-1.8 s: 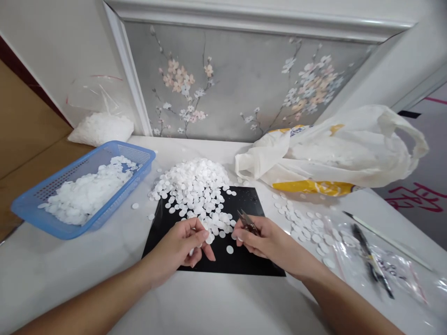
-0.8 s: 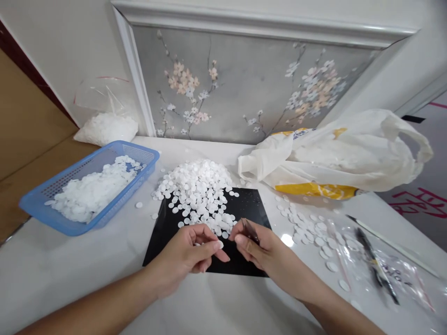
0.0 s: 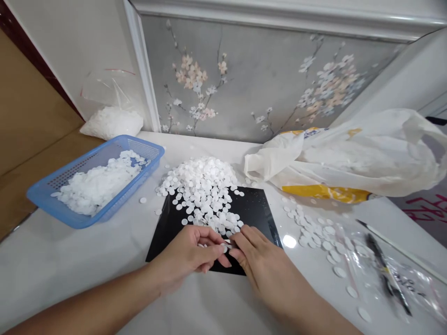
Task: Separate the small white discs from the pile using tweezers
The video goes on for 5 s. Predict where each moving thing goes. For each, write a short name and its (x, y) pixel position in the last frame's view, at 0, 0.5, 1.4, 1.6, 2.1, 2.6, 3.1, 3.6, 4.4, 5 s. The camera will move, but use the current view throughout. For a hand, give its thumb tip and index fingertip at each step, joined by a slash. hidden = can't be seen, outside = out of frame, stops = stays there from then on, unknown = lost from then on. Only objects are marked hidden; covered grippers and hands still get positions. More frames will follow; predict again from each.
small dark metal tweezers (snips): (233, 245) (233, 248) (271, 224) (260, 232) (264, 225) (264, 219) (249, 229) (255, 242) (233, 232) (232, 239)
small white disc: hidden hidden hidden hidden hidden hidden hidden (228, 243) (219, 234) (222, 236)
left hand: (229, 245)/(225, 248) (229, 248)/(225, 252) (221, 230)/(217, 246) (217, 229)/(219, 234) (227, 237)/(225, 233) (212, 249)/(214, 243) (213, 230)/(214, 237) (233, 241)/(227, 255) (224, 235)/(216, 231) (228, 236)/(222, 237)
right hand: (234, 247)/(231, 252) (234, 247)/(234, 259) (258, 223)/(259, 229) (245, 237)/(247, 238) (250, 232)/(253, 240) (252, 226)/(251, 226) (241, 230)/(239, 232) (232, 243)/(230, 244) (236, 234)/(224, 223) (232, 244)/(228, 248)

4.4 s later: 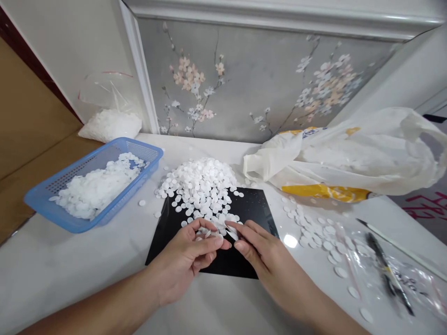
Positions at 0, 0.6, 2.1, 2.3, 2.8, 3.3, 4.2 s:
small dark metal tweezers (snips): (233, 234) (232, 241) (232, 240) (241, 237) (262, 229) (233, 238) (251, 236)
left hand: (223, 237)/(216, 233) (228, 238)/(222, 239) (229, 243)/(223, 244) (219, 229)/(218, 235) (202, 209)/(204, 222) (213, 232)/(209, 236) (209, 236)/(208, 244)
right hand: (236, 236)/(223, 225) (232, 246)/(229, 250) (233, 243)/(230, 250) (258, 220)/(243, 201) (247, 225)/(245, 230) (225, 240)/(230, 246) (237, 238)/(242, 250)

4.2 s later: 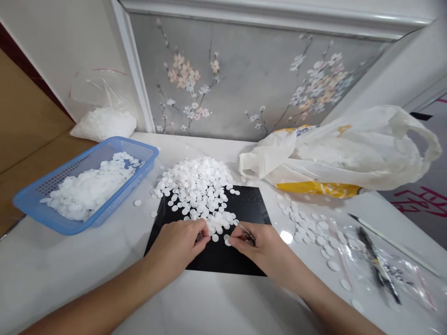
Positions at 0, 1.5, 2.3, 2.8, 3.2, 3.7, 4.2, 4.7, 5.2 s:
small dark metal tweezers (snips): (247, 234) (244, 226) (245, 222) (221, 238) (219, 238) (232, 233) (234, 222) (233, 237) (235, 226)
left hand: (205, 235)/(204, 244) (215, 241)/(217, 239) (210, 227)/(205, 236) (197, 214)/(192, 229) (197, 251)/(196, 244) (195, 237)/(198, 246) (208, 235)/(202, 244) (190, 232)/(186, 227) (196, 250)/(195, 244)
right hand: (232, 237)/(238, 248) (231, 230)/(237, 238) (229, 229)/(237, 237) (213, 246)/(218, 247) (210, 240)/(211, 244) (219, 239)/(222, 247) (216, 230)/(227, 238) (217, 242)/(218, 244) (218, 233)/(224, 242)

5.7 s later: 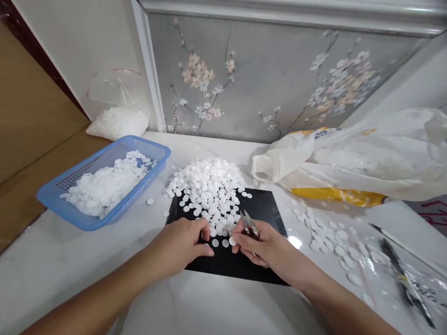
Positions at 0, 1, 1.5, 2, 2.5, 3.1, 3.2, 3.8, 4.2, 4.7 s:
small dark metal tweezers (snips): (249, 226) (242, 246) (247, 230) (246, 230) (238, 241) (237, 235) (241, 231) (237, 244) (242, 251) (238, 246)
left hand: (209, 250)/(205, 244) (204, 231)/(203, 231) (202, 237)/(202, 240) (208, 232)/(203, 240) (202, 245)/(203, 248) (211, 242)/(210, 241) (212, 245)/(210, 243) (201, 222)/(192, 218) (205, 236)/(201, 236) (213, 233)/(207, 242)
right hand: (231, 233)/(240, 237) (228, 247)/(228, 251) (230, 238)/(234, 242) (229, 241)/(237, 239) (223, 244)/(222, 247) (225, 242)/(228, 249) (226, 241)/(230, 245) (222, 240)/(220, 240) (228, 252)/(226, 259) (226, 253)/(227, 252)

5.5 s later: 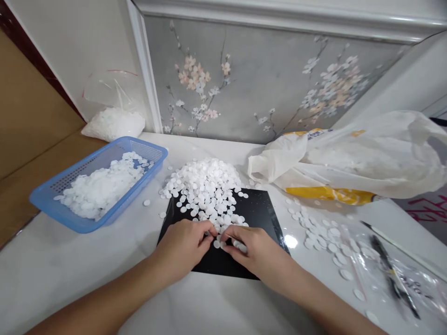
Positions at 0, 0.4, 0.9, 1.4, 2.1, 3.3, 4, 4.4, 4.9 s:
small dark metal tweezers (snips): (237, 244) (240, 241) (248, 225) (244, 226) hidden (263, 232) (231, 242) stops
handful of small white discs: hidden hidden hidden (203, 237) (199, 250) (206, 250) (207, 252) stops
left hand: (210, 235)/(214, 243) (216, 245)/(216, 245) (214, 244)/(211, 250) (210, 228)/(205, 231) (206, 213)/(213, 239) (232, 239)/(226, 247) (229, 235)/(223, 242) stops
right hand: (229, 246)/(223, 246) (228, 244)/(227, 244) (231, 237)/(237, 235) (226, 227)/(228, 239) (198, 230)/(195, 248) (243, 224)/(235, 236) (239, 248)/(226, 224) (239, 249)/(226, 226) (237, 250)/(225, 228)

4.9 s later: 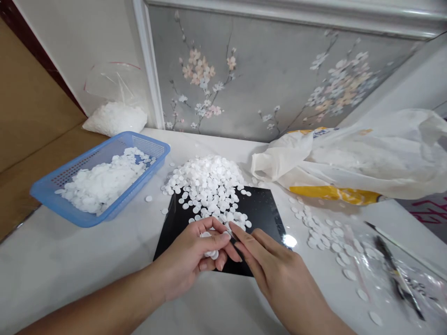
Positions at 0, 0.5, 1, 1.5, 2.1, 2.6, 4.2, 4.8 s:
small dark metal tweezers (snips): (233, 239) (303, 197) (250, 238) (250, 230) (264, 233) (266, 244) (270, 223) (249, 235)
handful of small white discs: (211, 251) (200, 227) (195, 229) (202, 230) (206, 234) (208, 237) hidden hidden
small white disc: hidden (223, 237) (223, 237) (227, 234) (233, 236) (234, 242) hidden hidden
left hand: (235, 233)/(227, 241) (215, 209)/(211, 223) (212, 200)/(210, 229) (224, 229)/(222, 231) (233, 231)/(227, 243) (239, 237)/(232, 246) (112, 153)/(118, 156) (218, 229)/(217, 233)
right hand: (241, 247)/(228, 225) (295, 205)/(292, 182) (237, 232)/(234, 240) (230, 234)/(229, 236) (235, 244)/(233, 228) (232, 246)/(240, 250) (257, 225)/(258, 231) (241, 242)/(242, 248)

